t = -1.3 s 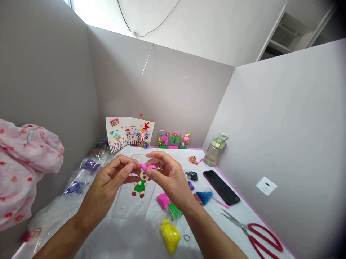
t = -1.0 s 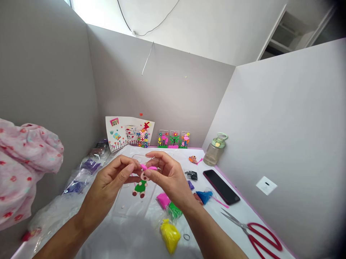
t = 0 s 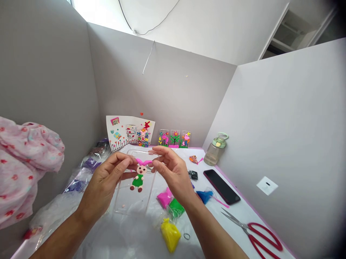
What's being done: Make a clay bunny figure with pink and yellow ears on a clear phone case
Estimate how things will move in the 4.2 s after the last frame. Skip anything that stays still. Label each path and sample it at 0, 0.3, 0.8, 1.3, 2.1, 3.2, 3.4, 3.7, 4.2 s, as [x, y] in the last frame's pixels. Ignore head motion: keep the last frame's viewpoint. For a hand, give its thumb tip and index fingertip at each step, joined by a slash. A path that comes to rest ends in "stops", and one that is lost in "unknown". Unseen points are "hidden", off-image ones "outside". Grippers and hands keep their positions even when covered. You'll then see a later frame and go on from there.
clear phone case with clay bunny: [135, 182] [134, 184] [132, 186] [132, 183] [141, 213] stops
left hand: [130, 158]/[132, 166] [131, 158]/[133, 166] [131, 159]/[132, 166] [131, 157]/[133, 165] [131, 185]/[131, 179] unknown
right hand: [152, 161]/[151, 151] [150, 166]/[146, 162] [148, 166]/[147, 164] [150, 166]/[146, 157] [161, 174]/[154, 182] [169, 199]/[161, 215] stops

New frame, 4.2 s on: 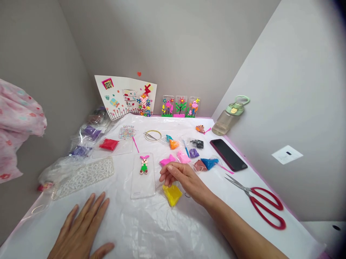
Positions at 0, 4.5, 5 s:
right hand: [166, 165]/[161, 177] [199, 148]/[193, 146] [194, 151]/[189, 151]

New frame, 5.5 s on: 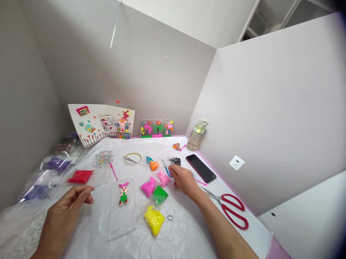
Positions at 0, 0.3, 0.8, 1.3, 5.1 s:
small plastic bag of red and pale clay: hidden outside outside outside [7, 215]
right hand: [171, 170]/[167, 171] [171, 171]/[167, 173] [171, 172]/[167, 173] [169, 173]/[166, 173] [7, 219]/outside

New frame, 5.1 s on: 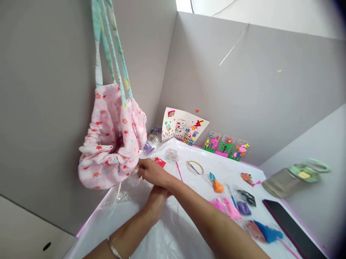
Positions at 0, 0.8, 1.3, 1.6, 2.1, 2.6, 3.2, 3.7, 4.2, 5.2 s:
small plastic bag of red and pale clay: [135, 170] [156, 162] [134, 167] hidden hidden hidden hidden hidden hidden hidden
small strip of pale clay: hidden hidden hidden hidden hidden hidden hidden hidden [201, 216] [189, 239]
right hand: [134, 173]/[132, 175] [153, 163]/[157, 169] [140, 173]/[134, 170] [141, 170]/[135, 161] [180, 251]/outside [210, 236]/[208, 229] [203, 231]/[203, 219] [203, 230]/[201, 218] [201, 228]/[201, 218] [193, 242]/[191, 245]

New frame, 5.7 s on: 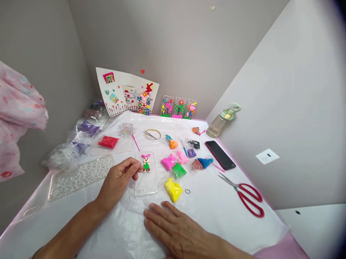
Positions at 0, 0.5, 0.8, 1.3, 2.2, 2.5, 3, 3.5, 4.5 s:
small strip of pale clay: [143, 208] [147, 221] hidden hidden hidden hidden hidden hidden hidden
right hand: outside/[142, 224] outside/[151, 221] outside/[141, 222] outside/[145, 218] [168, 236]/[164, 212] [165, 251]/[159, 227] [165, 256]/[160, 231] [165, 257]/[160, 230] [177, 216]/[170, 211]

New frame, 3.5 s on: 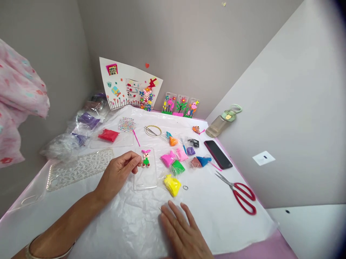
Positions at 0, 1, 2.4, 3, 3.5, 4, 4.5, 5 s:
left hand: [142, 156]/[142, 166] [142, 156]/[140, 166] [158, 177]/[155, 177] [158, 175]/[155, 178] [159, 178]/[157, 178] [159, 176]/[156, 181] stops
right hand: [162, 249]/[159, 223] [176, 211]/[169, 206] [161, 179]/[162, 179] [162, 177]/[162, 177] [160, 179]/[160, 179] stops

